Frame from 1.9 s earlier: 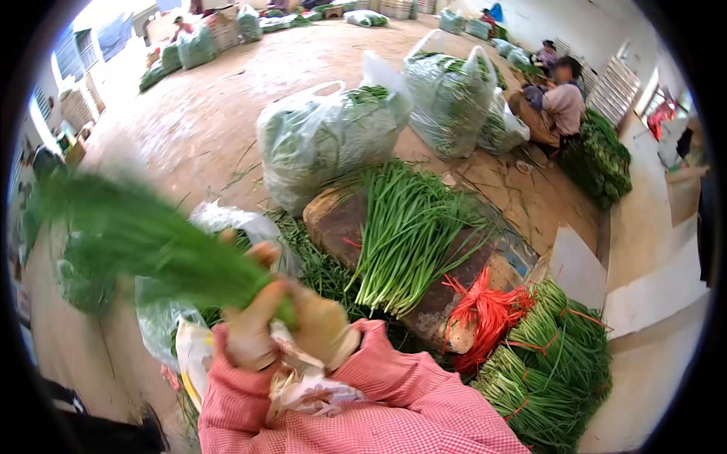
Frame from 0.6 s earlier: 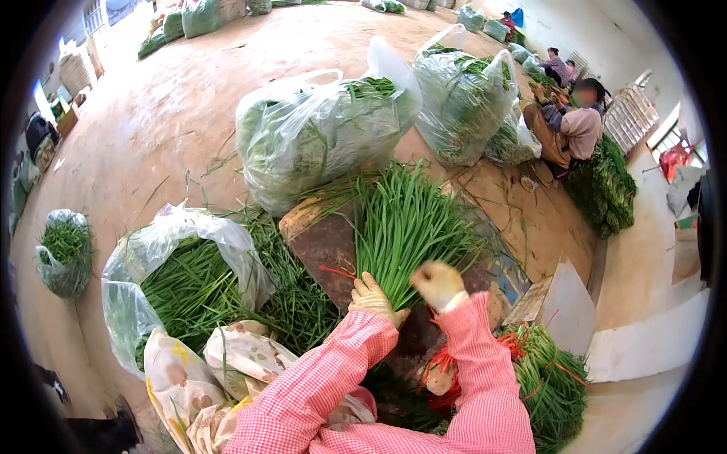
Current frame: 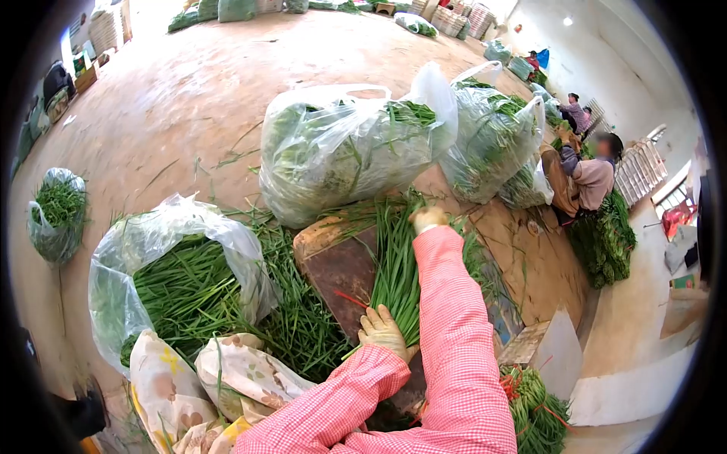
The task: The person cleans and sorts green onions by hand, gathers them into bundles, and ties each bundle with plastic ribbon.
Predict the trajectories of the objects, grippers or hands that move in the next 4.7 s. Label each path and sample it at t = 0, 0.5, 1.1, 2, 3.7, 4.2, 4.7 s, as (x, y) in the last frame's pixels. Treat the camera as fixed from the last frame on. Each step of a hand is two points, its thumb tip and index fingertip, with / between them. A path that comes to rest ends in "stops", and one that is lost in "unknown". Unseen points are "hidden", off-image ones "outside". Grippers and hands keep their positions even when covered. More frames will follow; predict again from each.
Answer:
large bunch of green onions: (400, 272) (414, 266) (412, 291) (433, 295) hidden (428, 289) (433, 291)
red plastic ribbon: (351, 299) (343, 297) (376, 301) (431, 339) hidden (423, 344) (427, 344)
left hand: (415, 347)/(377, 307) (411, 345)/(382, 309) (369, 318)/(365, 304) (420, 356)/(425, 352) unknown
right hand: (419, 202)/(425, 208) (347, 299)/(358, 285) (374, 306)/(372, 300) (405, 358)/(409, 334) unknown

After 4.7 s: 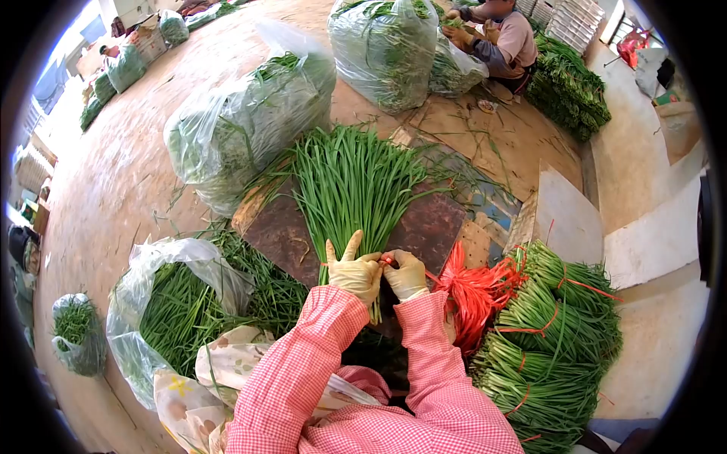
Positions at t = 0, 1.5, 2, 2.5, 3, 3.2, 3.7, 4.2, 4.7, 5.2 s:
large bunch of green onions: (353, 204) (354, 211) (358, 95) (388, 191) (367, 287) stops
red plastic ribbon: (386, 260) (335, 245) (334, 259) (335, 276) (335, 299) stops
few thin green onion stalks: hidden hidden hidden hidden hidden hidden (306, 282) (267, 278) (65, 238) (118, 304)
left hand: (378, 268)/(376, 270) (363, 260)/(358, 251) (363, 270)/(334, 191) (385, 281)/(359, 206) (281, 253)/(260, 216) (256, 262)/(227, 228) (283, 282)/(287, 270) (224, 265)/(227, 255) (94, 294)/(86, 283) (292, 284)/(292, 266)
right hand: (384, 263)/(385, 257) (365, 269)/(366, 262) (345, 298)/(350, 238) (365, 274)/(360, 272) (375, 351)/(373, 353) (360, 335)/(357, 325) (366, 310)/(370, 307) (366, 314)/(371, 310) (367, 324)/(366, 321) (367, 325)/(365, 321)

